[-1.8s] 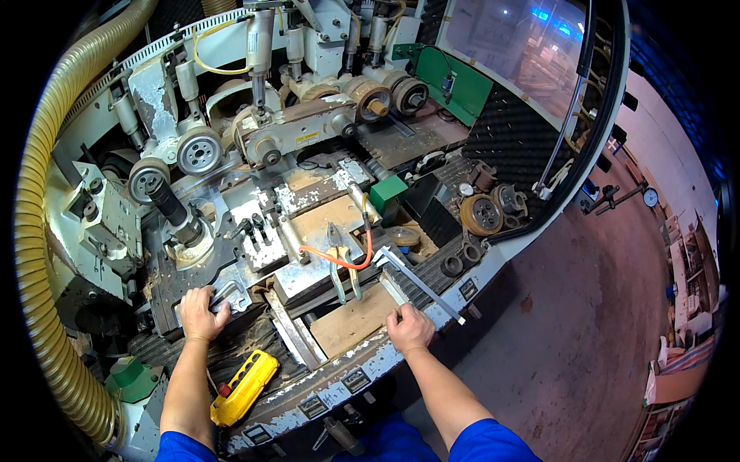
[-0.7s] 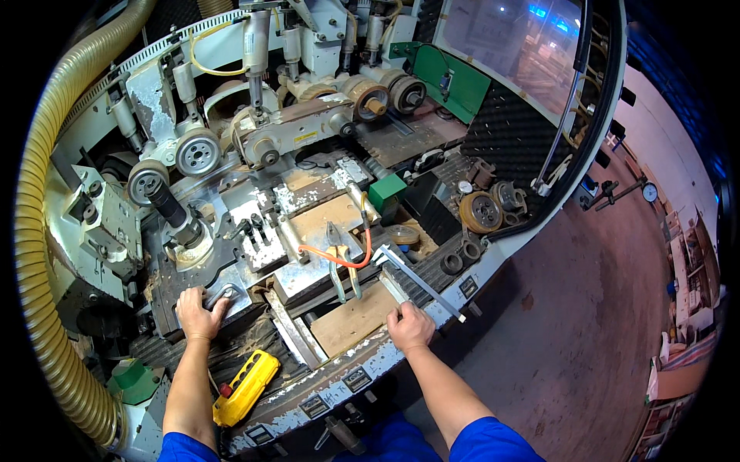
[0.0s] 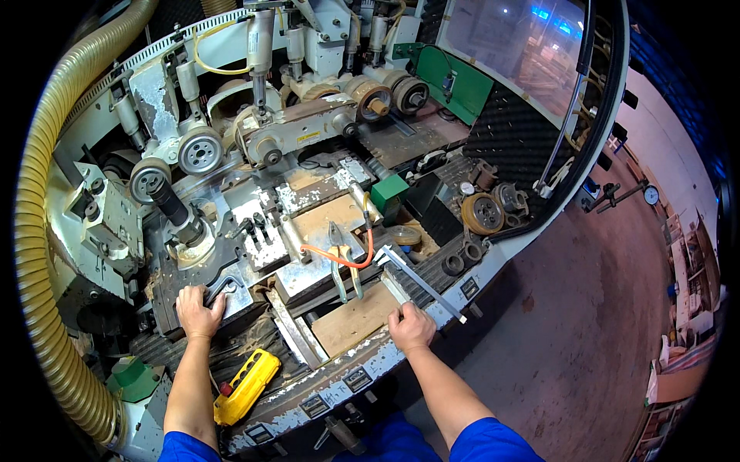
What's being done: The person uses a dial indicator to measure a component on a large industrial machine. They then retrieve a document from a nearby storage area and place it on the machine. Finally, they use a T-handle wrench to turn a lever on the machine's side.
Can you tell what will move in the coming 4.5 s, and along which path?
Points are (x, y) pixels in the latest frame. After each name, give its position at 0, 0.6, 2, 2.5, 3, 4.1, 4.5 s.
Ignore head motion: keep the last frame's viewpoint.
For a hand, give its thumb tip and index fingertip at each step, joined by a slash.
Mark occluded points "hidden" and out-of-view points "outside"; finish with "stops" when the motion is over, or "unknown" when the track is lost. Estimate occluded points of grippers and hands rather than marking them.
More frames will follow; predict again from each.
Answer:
left hand: (221, 295)/(207, 292) (214, 293)/(207, 295) (213, 294)/(207, 296) (214, 293)/(207, 295) (213, 293)/(206, 296) (337, 374)/(325, 343) (506, 410)/(500, 381)
right hand: (396, 309)/(404, 313) (396, 309)/(404, 313) (397, 309)/(404, 313) (397, 308)/(403, 312) (397, 309)/(404, 313) (383, 309)/(394, 312) (483, 392)/(465, 402)

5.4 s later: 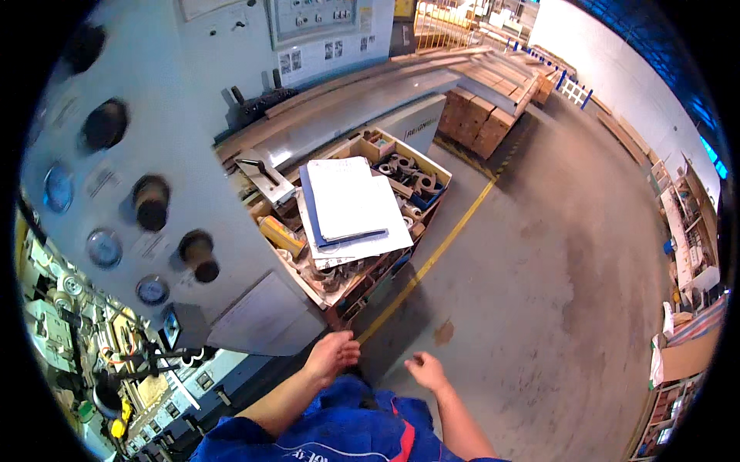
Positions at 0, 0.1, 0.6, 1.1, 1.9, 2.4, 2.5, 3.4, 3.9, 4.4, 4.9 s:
blue clipboard: (314, 210) (314, 210) (314, 210) (310, 200) (310, 203) (312, 190) (314, 188) (330, 227) (324, 218) stops
stack of handwritten papers: (346, 199) (346, 199) (346, 199) (343, 200) (346, 210) (352, 207) (353, 206) (364, 202) (371, 180) (371, 185) (396, 187)
left hand: (345, 333)/(350, 336) (352, 305)/(356, 308) (346, 243)/(343, 252) (346, 232)/(344, 236) (347, 238)/(340, 240) (351, 239)/(338, 239) (351, 240)/(337, 239) (333, 247)/(330, 247) (353, 215)/(344, 219) (362, 216)/(348, 214) (360, 239)/(349, 244)
right hand: (405, 362)/(414, 355) (410, 338)/(416, 334) (383, 225)/(385, 226) (373, 227)/(367, 227) (373, 196)/(367, 204) (384, 180)/(376, 180) (385, 182)/(378, 179) (403, 176)/(398, 173) (408, 163)/(401, 160) (407, 163)/(395, 163) (426, 169)/(419, 171)

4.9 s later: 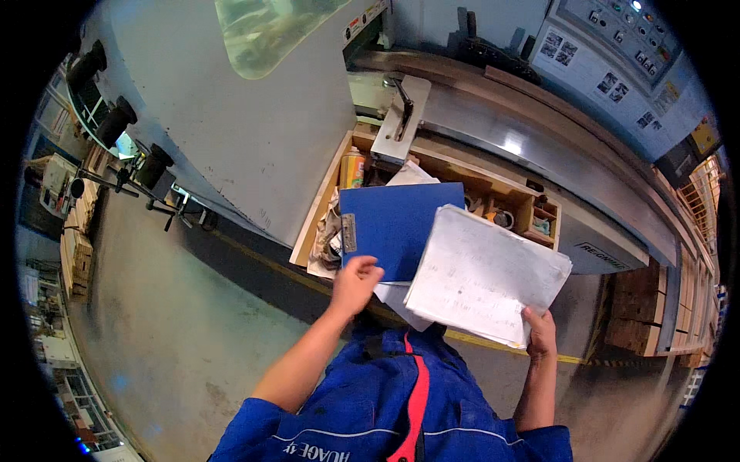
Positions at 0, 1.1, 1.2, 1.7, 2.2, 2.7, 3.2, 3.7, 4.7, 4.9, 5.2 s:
blue clipboard: (393, 229) (363, 218) (365, 218) (363, 218) (364, 215) (361, 205) (405, 191) stops
stack of handwritten papers: (486, 277) (428, 249) (429, 249) (428, 248) (428, 246) (425, 243) (418, 242) (416, 242) (413, 237) stops
left hand: (381, 269)/(375, 260) (352, 247)/(340, 219) (352, 247)/(343, 219) (351, 252)/(342, 219) (355, 249)/(344, 217) (345, 207)/(344, 210) (348, 205)/(347, 211) (347, 205)/(349, 212) (343, 196)/(347, 216) stops
right hand: (524, 308)/(523, 296) (467, 269)/(466, 264) (468, 269)/(466, 264) (467, 269)/(466, 263) (466, 268)/(465, 263) (468, 265)/(465, 258) (461, 259)/(459, 256) (461, 253)/(458, 249) (454, 251)/(452, 248) stops

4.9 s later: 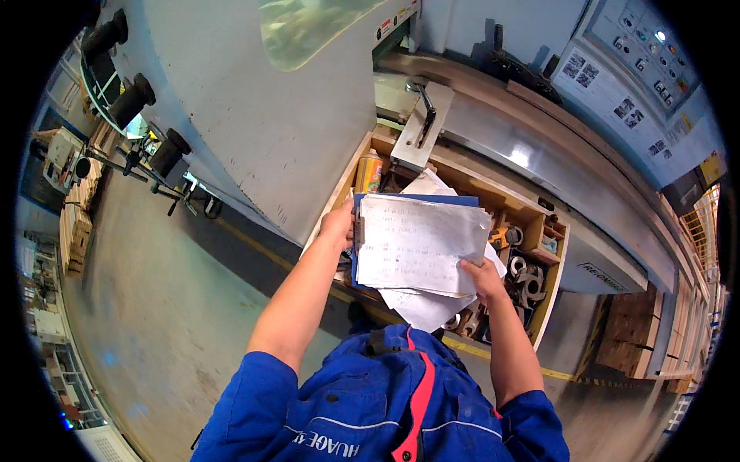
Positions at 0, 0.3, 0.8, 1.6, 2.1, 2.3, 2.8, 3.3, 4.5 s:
left hand: (355, 197)/(358, 217) (359, 197)/(359, 213) (360, 230)/(355, 225) (349, 213)/(355, 232) (354, 233)/(355, 233) (357, 240)/(356, 233) (357, 246)/(355, 234) stops

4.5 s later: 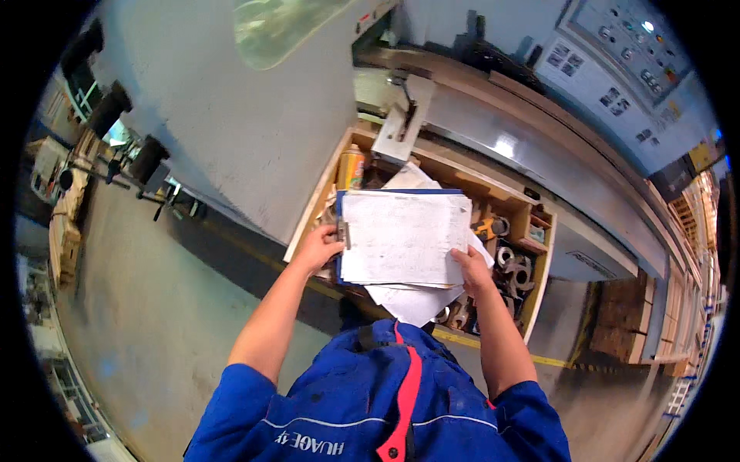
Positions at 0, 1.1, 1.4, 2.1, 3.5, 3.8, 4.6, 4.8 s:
blue clipboard: (405, 192) (415, 238) (417, 241) (415, 246) (422, 199) (417, 246) (421, 200) (423, 199)
stack of handwritten papers: (406, 239) (332, 221) (354, 220) (377, 234) (376, 240) (376, 238) (370, 241) (383, 239)
left hand: (344, 245)/(339, 231) (325, 255)/(316, 238) (345, 264)/(341, 243) (319, 261)/(328, 261) (315, 274)/(320, 265) (317, 275)/(326, 268) (303, 273)/(308, 263) (339, 279)/(340, 269)
right hand: (452, 249)/(449, 244) (448, 268)/(464, 258) (449, 266)/(462, 260) (460, 267)/(450, 262) (467, 269)/(450, 266) (471, 268)/(450, 267) (448, 278)/(448, 272) (440, 273)/(446, 269)

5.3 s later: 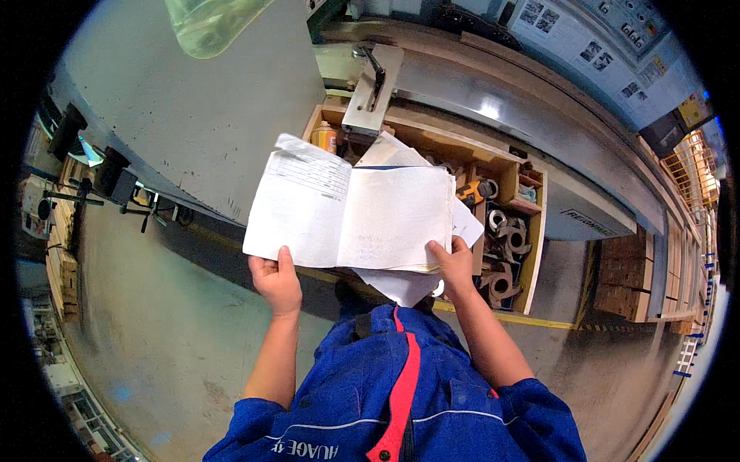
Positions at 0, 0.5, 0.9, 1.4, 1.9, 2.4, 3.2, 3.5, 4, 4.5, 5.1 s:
blue clipboard: (393, 167) (396, 168) (397, 169) (399, 169) (397, 172) (402, 170) (454, 133) (453, 143) (428, 140) (383, 179) (308, 247)
stack of handwritten papers: (350, 215) (339, 220) (337, 220) (335, 221) (335, 221) (336, 219) (417, 202) (413, 211) (397, 214) (353, 247) (293, 316)
left hand: (284, 247)/(270, 237) (268, 265)/(253, 253) (265, 267)/(252, 257) (263, 269)/(246, 259) (264, 269)/(249, 258) (261, 267)/(246, 256) (306, 234)/(278, 206) (355, 260)/(351, 235) (357, 281)/(355, 236) (314, 305)/(320, 263) (279, 382)/(273, 337)
right hand: (433, 243)/(438, 239) (435, 245)/(439, 240) (438, 244)/(438, 241) (439, 243)/(444, 239) (431, 234)/(433, 233) (431, 234)/(433, 226) (497, 233)/(491, 220) (494, 238)/(488, 224) (478, 244)/(473, 230) (435, 283)/(435, 265) (383, 328)/(378, 304)

